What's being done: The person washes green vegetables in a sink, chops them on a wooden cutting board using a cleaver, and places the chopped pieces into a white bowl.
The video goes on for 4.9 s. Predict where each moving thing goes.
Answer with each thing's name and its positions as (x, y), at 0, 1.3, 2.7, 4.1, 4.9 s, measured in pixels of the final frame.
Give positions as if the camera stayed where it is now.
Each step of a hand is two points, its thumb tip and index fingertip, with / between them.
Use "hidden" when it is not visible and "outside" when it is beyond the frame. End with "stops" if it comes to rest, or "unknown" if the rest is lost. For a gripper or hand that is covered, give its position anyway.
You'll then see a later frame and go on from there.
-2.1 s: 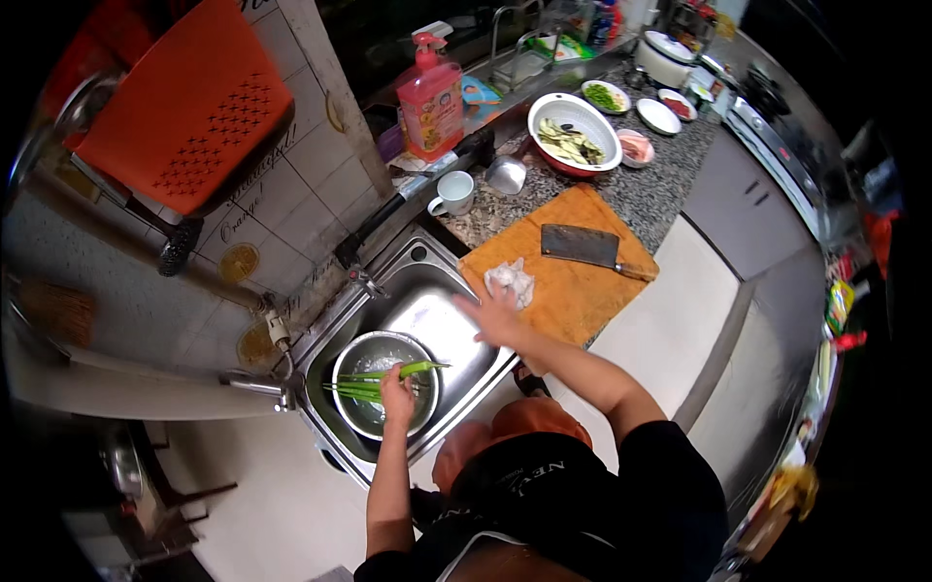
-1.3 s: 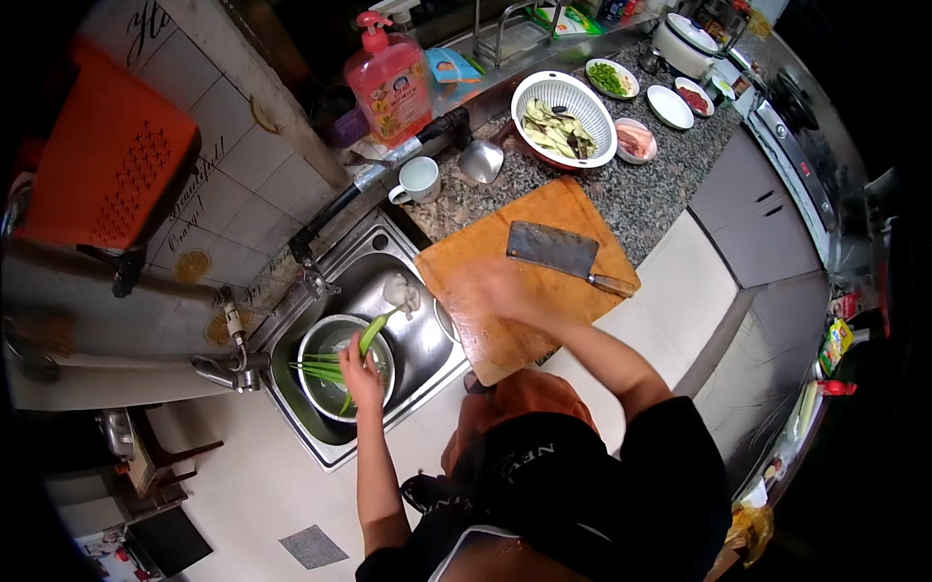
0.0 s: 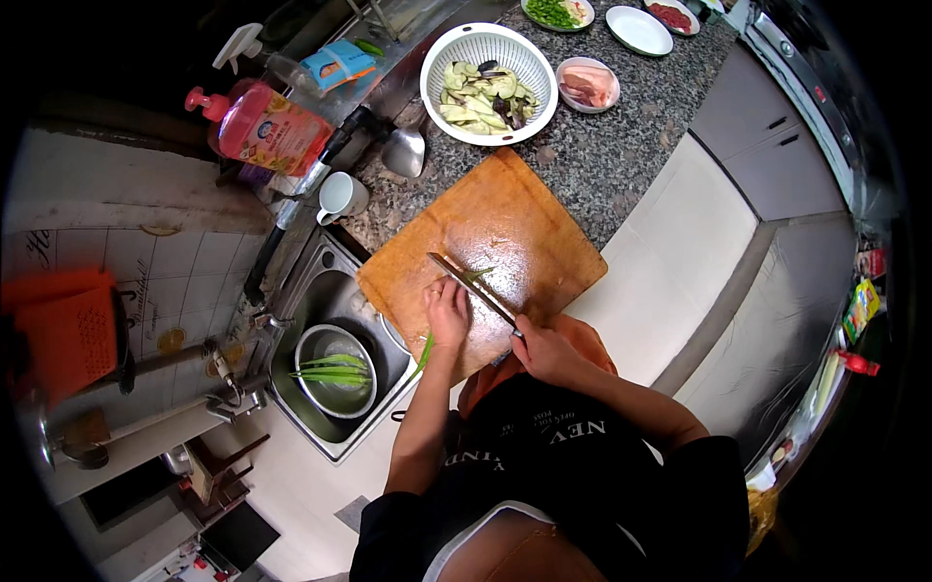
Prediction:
steel cleaver with wooden handle: (475, 288) (514, 239) (508, 241) (495, 248) (495, 248)
shallow white bowl: (638, 31) (638, 31) (638, 31) (640, 31) (654, 152)
left hand: (461, 291)/(459, 284) (360, 390)/(361, 386) (343, 426)/(342, 420) (456, 312)/(448, 303) (463, 318)/(455, 310)
right hand: (512, 341)/(520, 332) (559, 274)/(566, 267) (536, 269)/(544, 271) (643, 60)/(632, 66) (683, 189)/(676, 185)

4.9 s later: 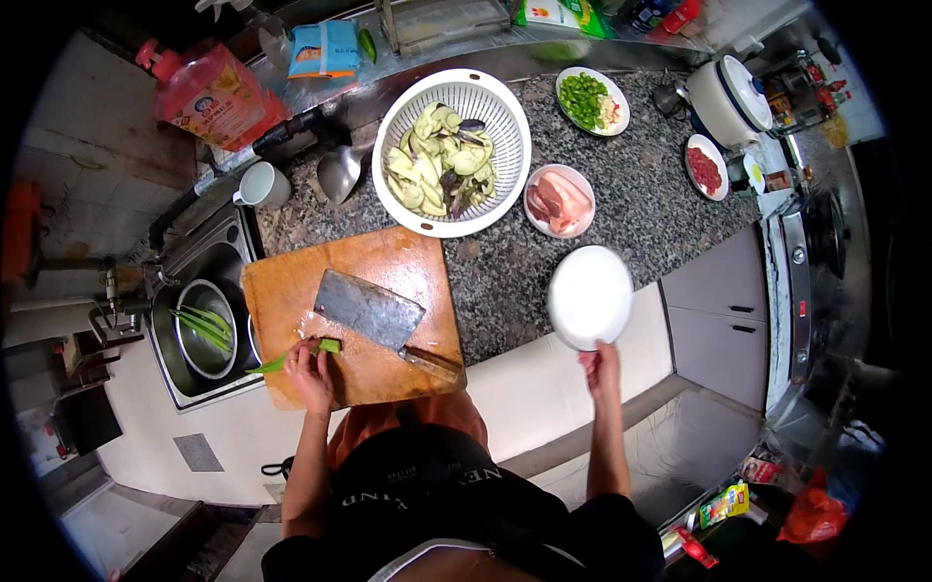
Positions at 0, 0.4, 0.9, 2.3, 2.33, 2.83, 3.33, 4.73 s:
steel cleaver with wooden handle: (374, 313) (374, 313) (379, 307) (356, 361) (356, 365) (340, 349) (349, 363) (325, 342)
shallow white bowl: (590, 297) (515, 287) (501, 290) stops
left hand: (321, 353)/(317, 343) (327, 347)/(323, 340) (342, 348)/(341, 342) (342, 354)/(342, 347) (341, 354)/(342, 346) (341, 355)/(342, 348) (339, 357)/(339, 352) (335, 357)/(332, 352)
right hand: (598, 341)/(595, 331) (534, 330)/(534, 318) (423, 362)/(420, 333) (391, 414)/(395, 402) (393, 417)/(397, 406) (375, 402)/(383, 391) (389, 405)/(392, 397) (366, 384)/(373, 377)

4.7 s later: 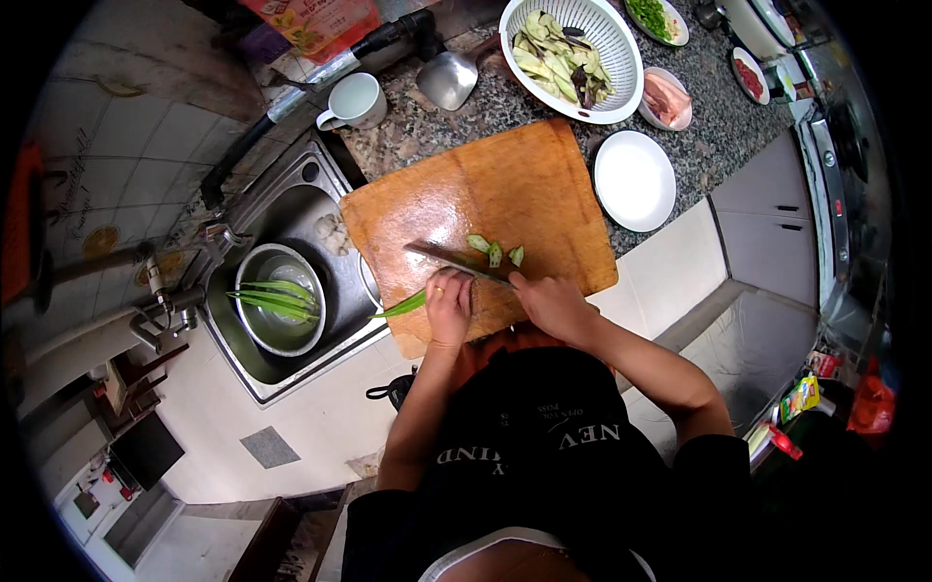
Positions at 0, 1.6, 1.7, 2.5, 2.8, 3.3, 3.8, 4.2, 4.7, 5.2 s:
steel cleaver with wooden handle: (465, 263) (464, 257) (469, 257) (474, 277) (491, 290) (484, 284) (465, 260) (489, 284) (466, 261) (455, 265)
long green okra pod: (425, 297) (427, 292) (427, 289) (424, 290) (422, 287) (422, 286) (429, 279) stops
right hand: (525, 298)/(529, 290) (523, 288)/(520, 279) (530, 285)/(529, 277) (542, 300)/(538, 293) (561, 315)/(558, 303) (547, 305)/(544, 293) (528, 289)/(523, 274) (547, 312)/(549, 300) (522, 294)/(518, 277) (514, 294)/(510, 278)

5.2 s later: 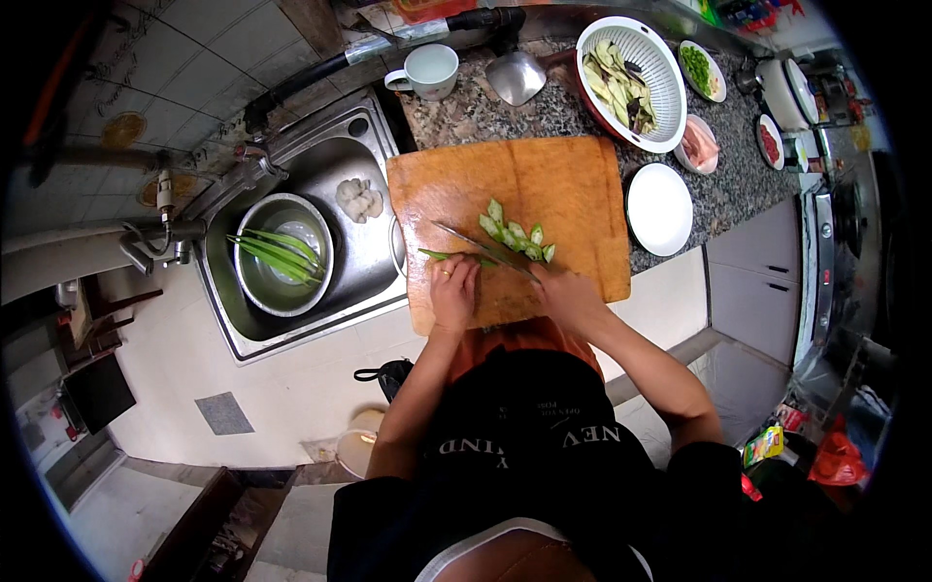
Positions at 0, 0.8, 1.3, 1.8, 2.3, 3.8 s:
steel cleaver with wooden handle: (486, 249) (495, 257) (469, 255) (462, 253) (466, 258) (461, 261)
long green okra pod: (454, 258) (452, 255) (445, 254) (440, 254) (440, 250) (425, 247)
left hand: (476, 268)/(473, 264) (461, 265)/(460, 258) (458, 265)/(456, 261) (454, 264)/(452, 261) (451, 262)/(450, 259) (431, 256)/(430, 255)
right hand: (538, 287)/(535, 272) (546, 296)/(544, 281) (527, 291)/(522, 277) (518, 292)/(514, 276) (517, 296)/(519, 283) (507, 299)/(505, 281)

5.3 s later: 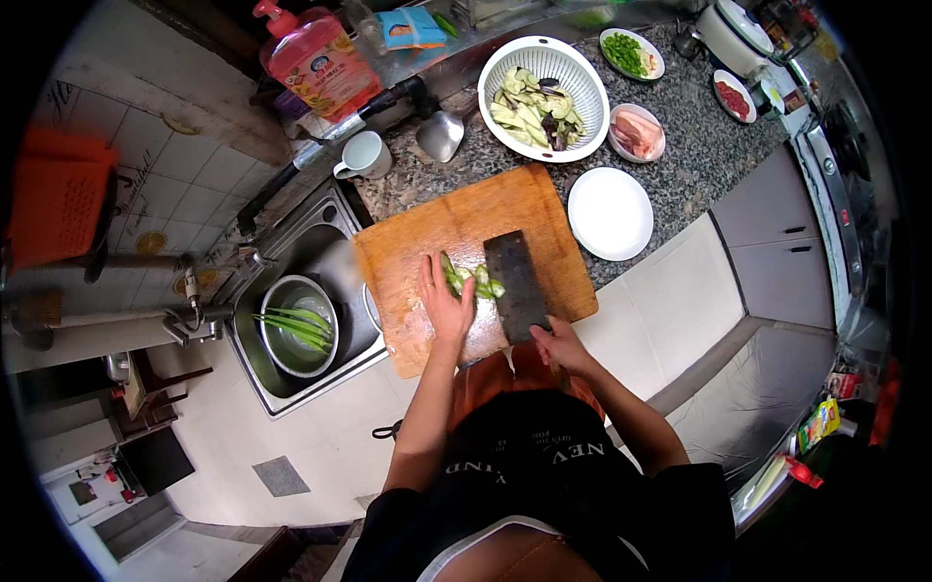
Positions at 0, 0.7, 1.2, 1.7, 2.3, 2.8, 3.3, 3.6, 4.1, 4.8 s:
steel cleaver with wooden handle: (517, 291) (498, 294) (619, 240) (639, 230) (651, 227) (510, 259) (490, 255) (491, 257) (495, 278) (491, 290)
pile of okra slices: (473, 281) (477, 265) (612, 208) (596, 211) stops
small green okra tip: hidden (435, 289) (435, 289) (435, 289) (435, 289) (427, 286) (559, 246) (631, 225) stops
left hand: (474, 278)/(437, 252) (497, 266)/(475, 245) (622, 215)/(618, 193) (638, 220)/(639, 211) (495, 239)/(491, 237) (419, 284)/(416, 284) (602, 213)/(606, 194) (385, 279)/(383, 273) (329, 338)/(320, 325) (325, 326)/(323, 318)
right hand: (532, 326)/(535, 335) (510, 325)/(515, 332) (625, 276)/(625, 285) (643, 266)/(644, 273) (659, 272)/(662, 279) (552, 295)/(549, 279) (518, 285)/(525, 262) (536, 298)/(525, 274) (518, 335)/(516, 308) (498, 352)/(506, 324)

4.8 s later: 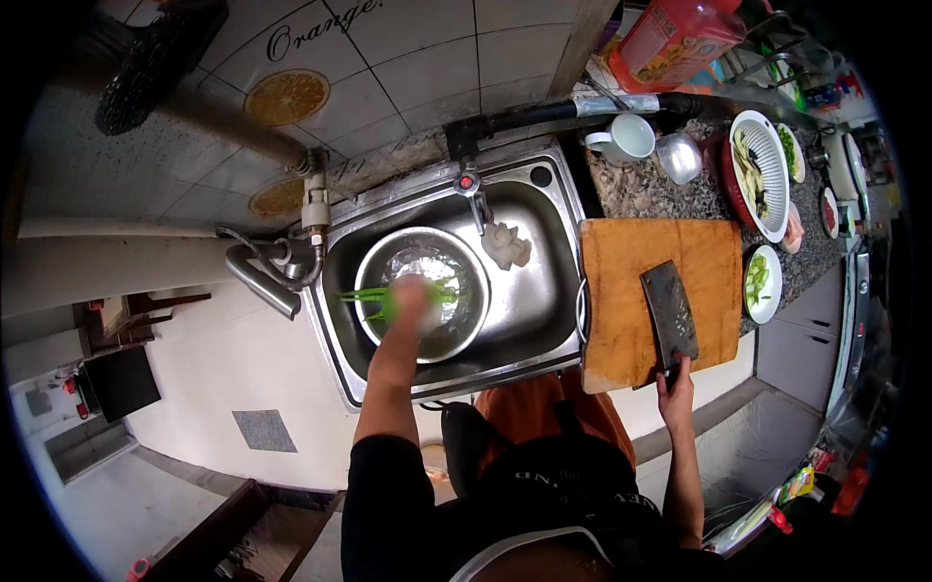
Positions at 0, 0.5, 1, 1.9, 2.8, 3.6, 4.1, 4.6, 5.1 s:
steel cleaver with wooden handle: (670, 317) (669, 315) (669, 317) (709, 311) (681, 324) (683, 319) (673, 285) (741, 305) (733, 326)
bunch of green okra pods: (405, 295) (432, 280) (430, 278) (601, 291) (617, 303) (617, 301) (614, 306) (626, 304) (626, 304)
okra stem end: hidden hidden hidden hidden hidden (670, 293) (663, 238) (672, 195) hidden
left hand: (423, 295)/(420, 284) (440, 297)/(419, 279) (443, 295)/(421, 283) (615, 294)/(638, 270) (648, 316)/(652, 305) (653, 309)/(654, 300) (654, 314)/(655, 306) (659, 227)/(678, 205) (676, 193)/(679, 185)
right hand: (661, 376)/(678, 353) (659, 371)/(677, 349) (660, 373)/(676, 352) (705, 367)/(712, 344) (689, 385)/(694, 362) (696, 371)/(694, 363) (680, 339)/(678, 324) (738, 359)/(738, 350) (731, 380)/(731, 364)

